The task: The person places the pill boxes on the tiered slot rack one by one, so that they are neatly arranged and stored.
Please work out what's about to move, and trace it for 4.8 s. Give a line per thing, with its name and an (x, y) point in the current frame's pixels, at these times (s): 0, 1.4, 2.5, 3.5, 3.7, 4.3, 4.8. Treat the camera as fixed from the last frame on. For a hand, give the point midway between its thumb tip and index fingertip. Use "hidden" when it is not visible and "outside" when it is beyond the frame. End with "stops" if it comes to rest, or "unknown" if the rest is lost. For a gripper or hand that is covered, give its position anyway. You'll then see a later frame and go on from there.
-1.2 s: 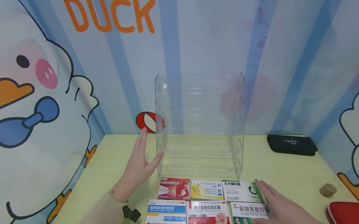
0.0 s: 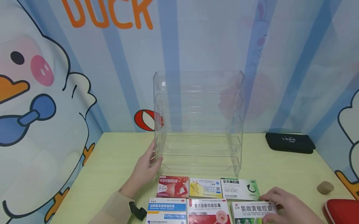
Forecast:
white pill box with green picture strip: (254, 212) (215, 147) (196, 81) (181, 78) stops
right hand: (251, 201) (223, 140) (206, 82) (191, 77) (190, 78) (190, 78) (203, 85)

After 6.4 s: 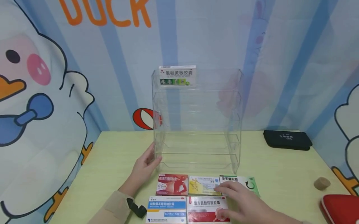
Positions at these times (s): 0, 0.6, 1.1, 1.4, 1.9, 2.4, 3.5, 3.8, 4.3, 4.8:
white and red pill box: (208, 209) (208, 209) (209, 211) (209, 211) (210, 211) (212, 205) (215, 120) (218, 94) (219, 64) (223, 61)
right hand: (211, 194) (211, 199) (213, 201) (213, 201) (213, 199) (218, 194) (225, 118) (229, 95) (230, 67) (233, 64)

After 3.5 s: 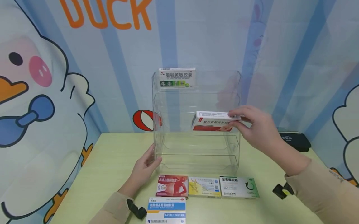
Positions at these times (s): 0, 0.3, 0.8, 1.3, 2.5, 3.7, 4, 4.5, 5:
white and red pill box: (215, 121) (217, 95) (218, 66) (222, 63) (218, 78) stops
right hand: (225, 120) (229, 96) (229, 69) (232, 66) (226, 76) (222, 100) (207, 122) (191, 150) (177, 176)

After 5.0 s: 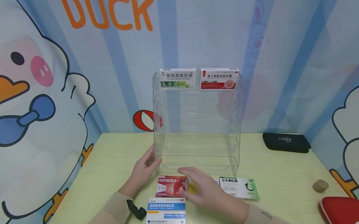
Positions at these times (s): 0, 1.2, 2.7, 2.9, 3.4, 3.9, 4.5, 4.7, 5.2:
white and blue pill box: (167, 211) (167, 211) (172, 202) (178, 186) (191, 145) (192, 109) (185, 96) (181, 99) (176, 102)
right hand: (177, 176) (175, 207) (182, 189) (189, 176) (201, 143) (202, 109) (195, 97) (191, 99) (188, 100)

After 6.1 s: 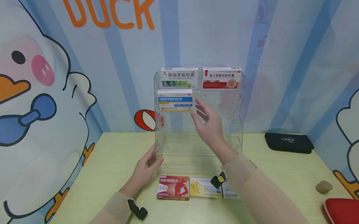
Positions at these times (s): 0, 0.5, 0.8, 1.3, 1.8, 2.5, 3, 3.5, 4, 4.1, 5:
white and green pill box with curved arrow: (229, 192) (229, 192) (229, 192) (229, 192) (229, 192) (243, 190) (246, 192) (240, 171) (230, 124) (229, 116) (223, 91)
right hand: (191, 106) (191, 122) (196, 137) (216, 164) (234, 176) (240, 181) (245, 182) (243, 165) (239, 124) (238, 117) (231, 92)

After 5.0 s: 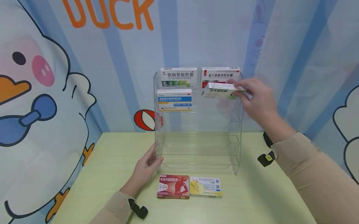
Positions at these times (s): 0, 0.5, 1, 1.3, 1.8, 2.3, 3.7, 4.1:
white and green pill box with curved arrow: (222, 91) (221, 96) (219, 99) stops
right hand: (230, 91) (227, 97) (224, 98) (223, 98) (223, 99) (222, 113) (204, 173) (206, 178)

